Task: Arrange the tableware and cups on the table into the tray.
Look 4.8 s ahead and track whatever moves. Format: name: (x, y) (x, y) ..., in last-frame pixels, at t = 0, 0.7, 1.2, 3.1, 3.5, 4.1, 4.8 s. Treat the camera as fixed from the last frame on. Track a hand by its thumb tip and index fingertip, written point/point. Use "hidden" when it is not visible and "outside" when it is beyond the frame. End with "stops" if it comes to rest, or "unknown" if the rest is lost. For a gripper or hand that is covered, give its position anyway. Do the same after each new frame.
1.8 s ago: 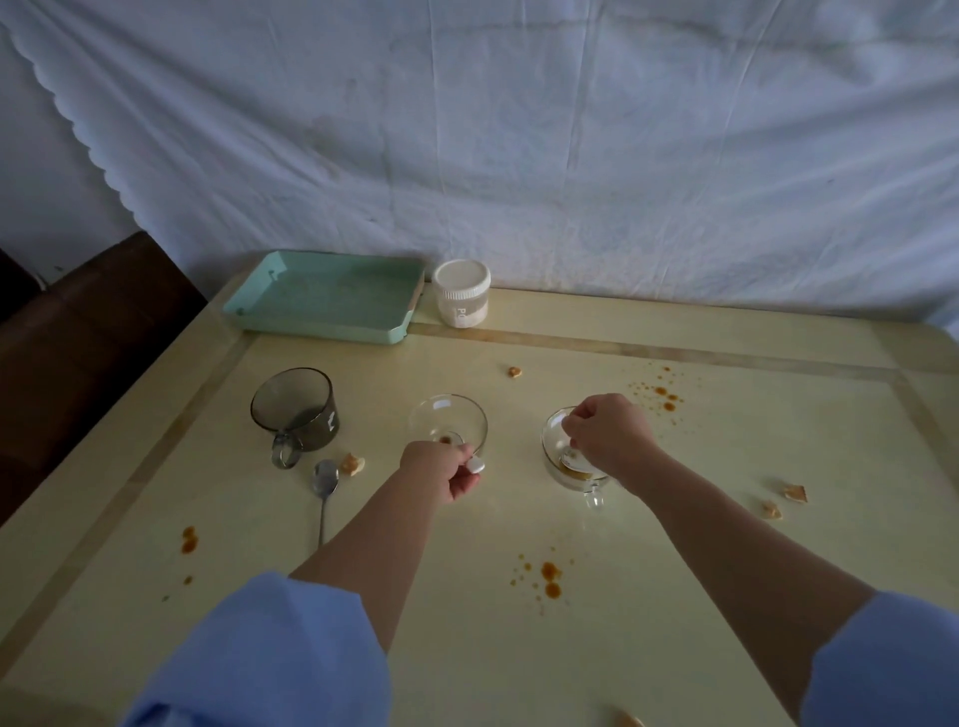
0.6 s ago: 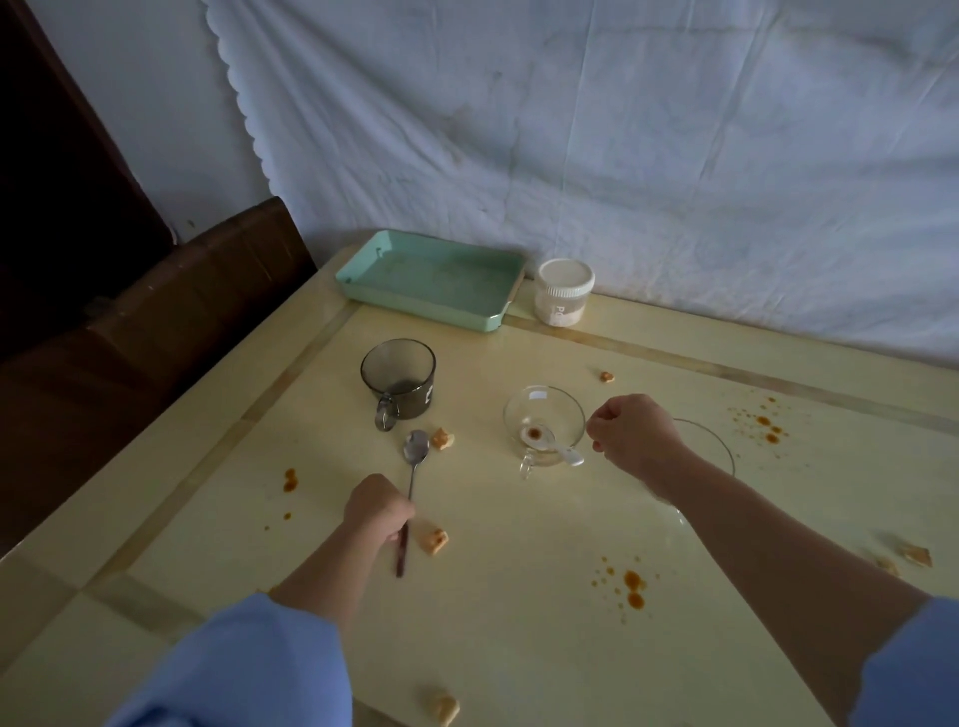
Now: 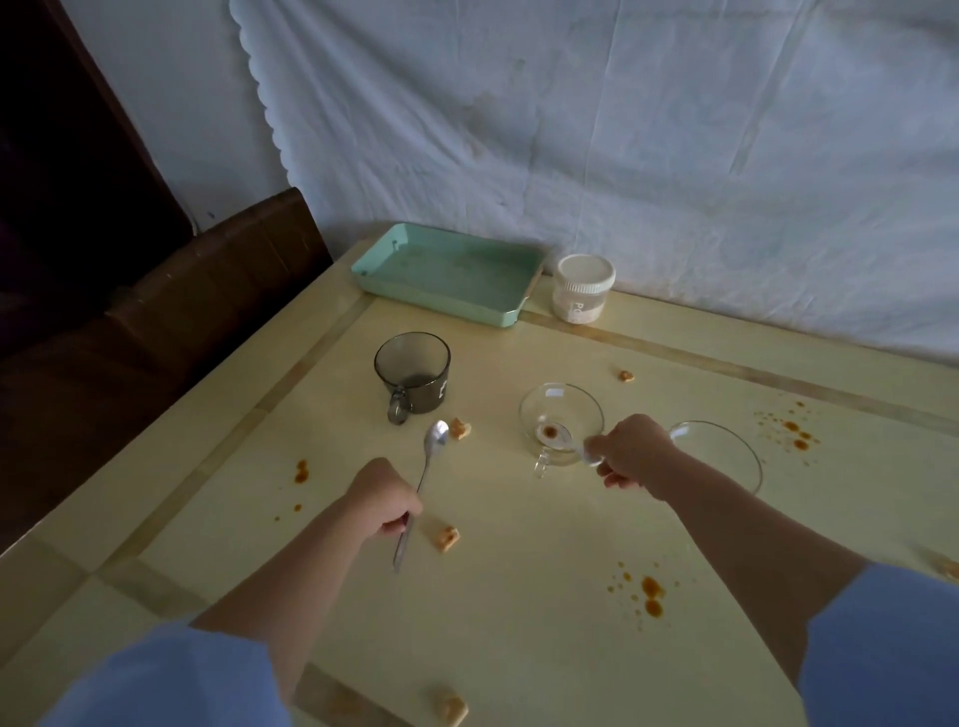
smoky gray glass mug: (414, 373) (414, 373) (414, 373) (393, 325) (381, 245) (402, 243) (400, 239)
long metal spoon: (421, 483) (406, 390) (402, 375) (375, 318) (373, 238) (399, 239) (390, 241)
clear glass cup: (560, 423) (560, 423) (560, 423) hidden (483, 227) (468, 247) (455, 252)
small white ceramic spoon: (568, 442) (568, 442) (568, 442) hidden (492, 241) (482, 251) (469, 256)
left hand: (413, 510)/(412, 506) (416, 391)/(417, 392) (410, 394)/(403, 393) (375, 342)/(378, 350) (366, 257)/(368, 266) (389, 253)/(391, 258) (383, 257)/(387, 264)
right hand: (591, 449)/(600, 464) (603, 432)/(603, 444) (594, 424)/(595, 426) unknown

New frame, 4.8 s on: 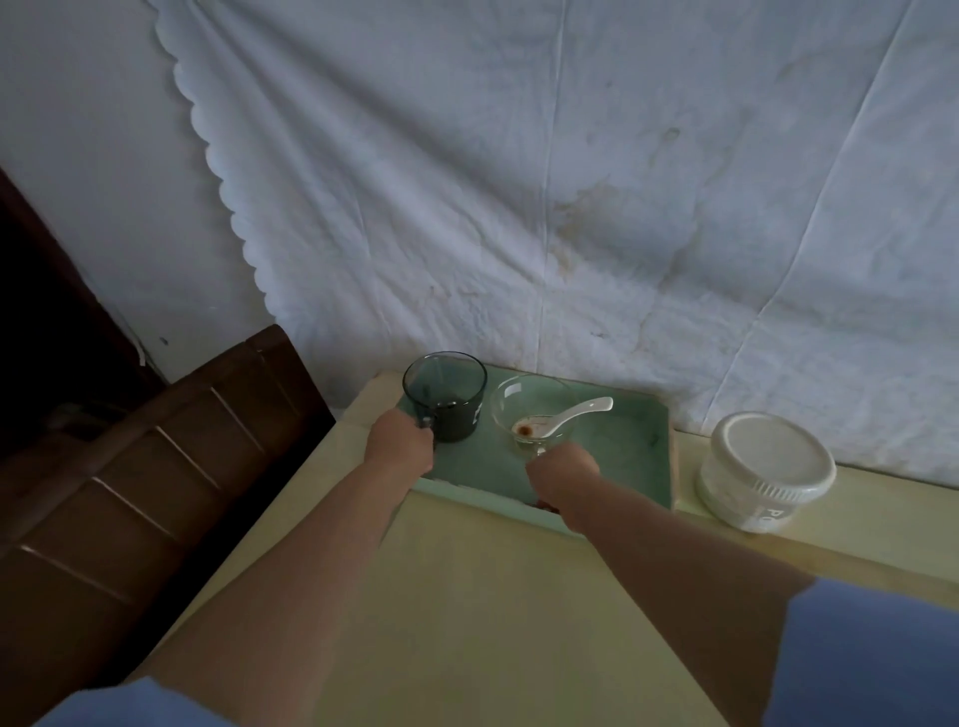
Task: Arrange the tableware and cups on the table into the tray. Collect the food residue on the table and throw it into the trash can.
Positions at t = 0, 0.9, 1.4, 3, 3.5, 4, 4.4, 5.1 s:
clear glass cup: outside outside outside (664, 453) (623, 449) stops
patterned white ceramic spoon: outside outside outside (689, 438) (641, 442) (634, 434) (639, 433) (640, 441)
left hand: (423, 433)/(429, 442) outside outside (630, 499)/(631, 461) (578, 475)/(593, 465) (584, 483)/(588, 437) (581, 475)/(591, 457) outside
right hand: (540, 463)/(541, 459) outside outside (740, 525)/(719, 481) (667, 484)/(673, 486) (646, 484)/(666, 490) (658, 481)/(643, 482) outside

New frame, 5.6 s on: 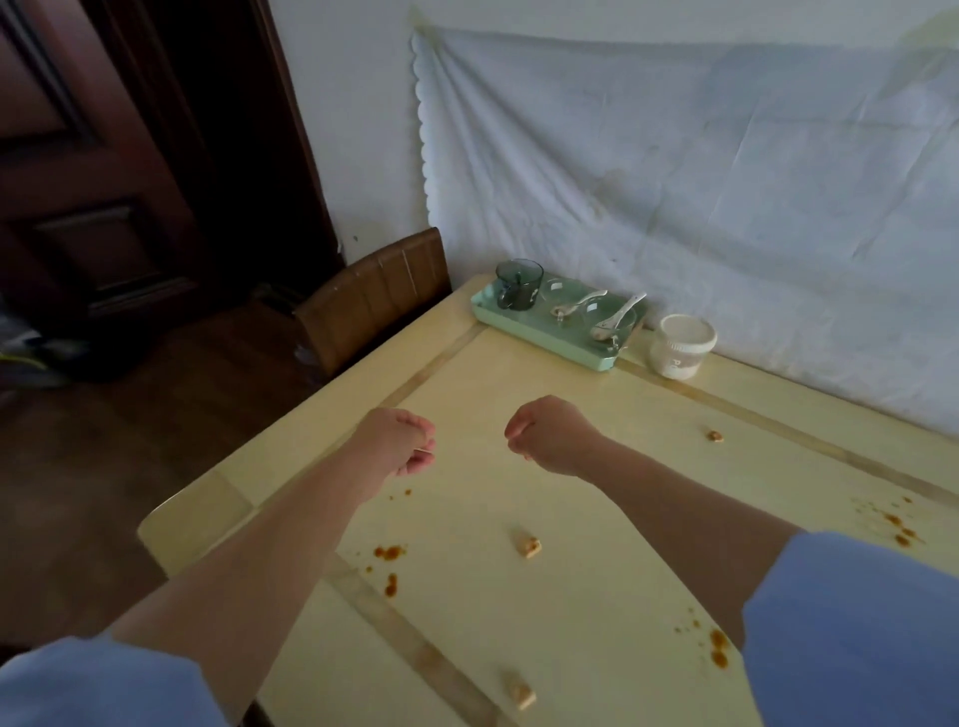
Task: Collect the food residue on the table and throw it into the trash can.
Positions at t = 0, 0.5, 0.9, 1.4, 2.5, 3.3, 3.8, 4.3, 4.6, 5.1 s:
bread piece: (548, 455) (548, 455) (546, 449) (497, 482) hidden hidden hidden hidden hidden hidden
handful of bread scraps: hidden hidden hidden hidden (470, 618) outside outside outside outside outside
left hand: (428, 435)/(437, 431) (469, 458)/(478, 454) (485, 468)/(495, 464) (495, 458)/(507, 468) (486, 574)/(491, 598) outside outside outside outside outside
right hand: (518, 438)/(507, 436) (550, 443)/(548, 442) (548, 449)/(547, 451) (520, 479)/(519, 472) (513, 697)/(505, 655) outside outside outside outside outside

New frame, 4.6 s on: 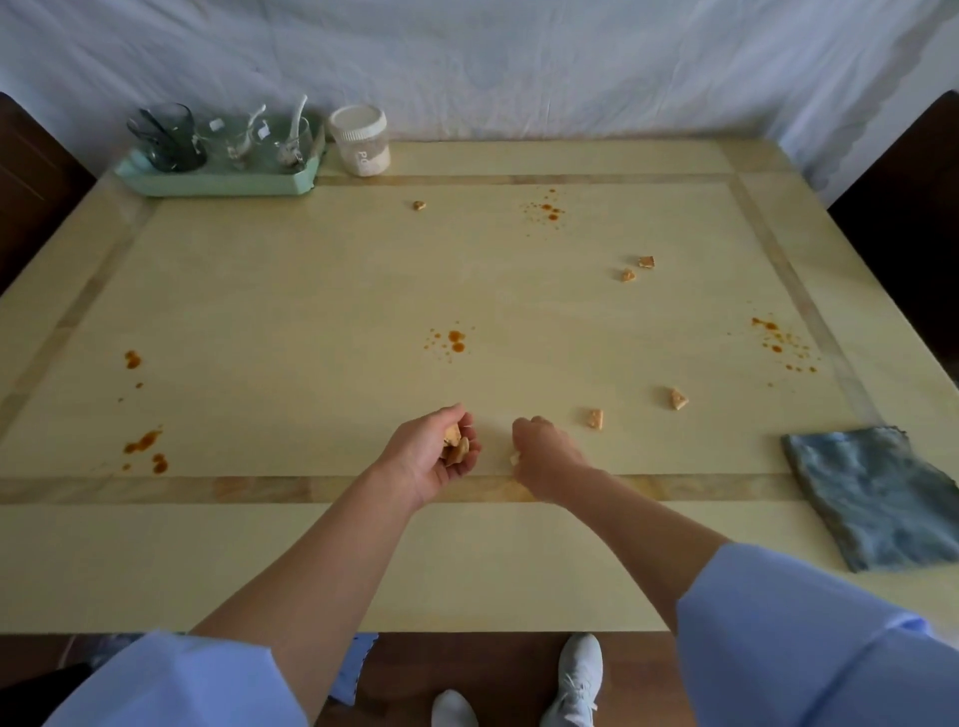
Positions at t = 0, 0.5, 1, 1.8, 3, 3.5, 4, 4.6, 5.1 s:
bread piece: (677, 399) (677, 399) (677, 399) (603, 323) hidden hidden hidden hidden hidden
small bread piece: (420, 205) (420, 205) (420, 205) (420, 205) (420, 205) (420, 205) (406, 223) hidden hidden
bread piece: hidden hidden hidden hidden hidden (437, 300) (437, 300) (437, 300) (401, 260)
handful of bread scraps: (454, 445) (486, 427) (541, 417) (601, 343) (509, 250) (378, 242) (355, 251) (364, 249) (358, 271)
left hand: (468, 408)/(474, 423) (498, 387)/(509, 404) (550, 379)/(562, 395) (601, 300)/(617, 316) (500, 211)/(522, 219) (381, 220)/(387, 224) (356, 227)/(366, 232) (359, 223)/(374, 224) (355, 246)/(367, 248)
right hand: (533, 456)/(522, 449) (535, 396)/(523, 395) (574, 394)/(580, 385) (612, 316)/(606, 318) (497, 217)/(499, 217) (421, 197)/(416, 199) (408, 219)/(409, 218) (397, 240)/(400, 245) (393, 265)/(401, 265)

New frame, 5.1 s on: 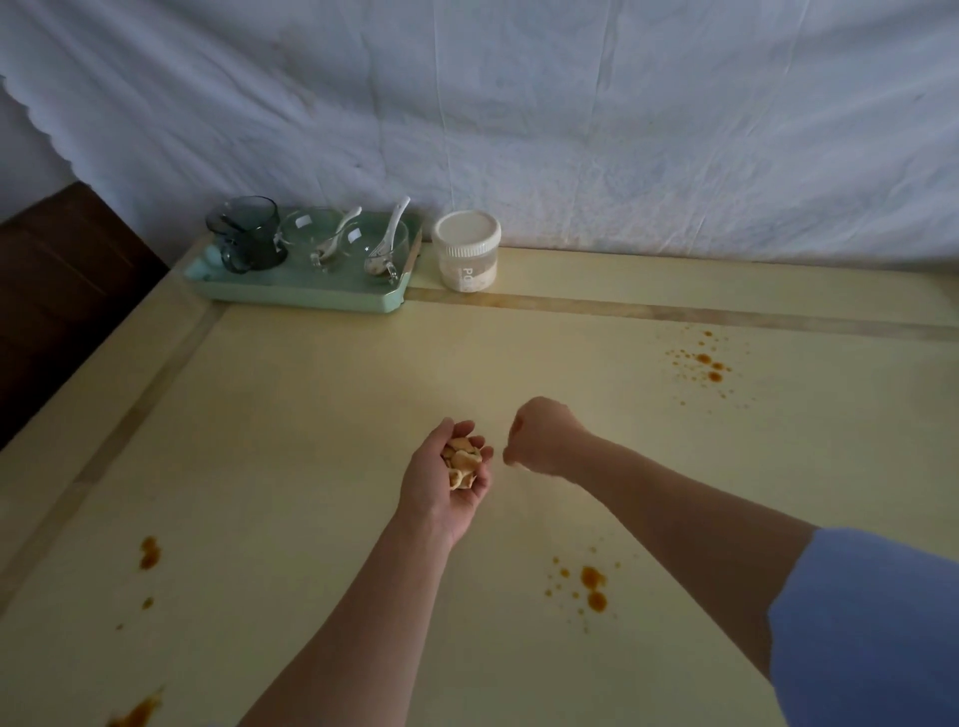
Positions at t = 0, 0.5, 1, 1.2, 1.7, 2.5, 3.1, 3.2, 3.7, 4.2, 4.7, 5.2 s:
handful of bread scraps: (462, 463) (500, 414) hidden hidden hidden hidden hidden hidden hidden hidden hidden hidden
left hand: (459, 424)/(477, 431) (484, 371)/(514, 370) outside unknown
right hand: (510, 454)/(517, 447) (506, 366)/(493, 362) outside outside unknown

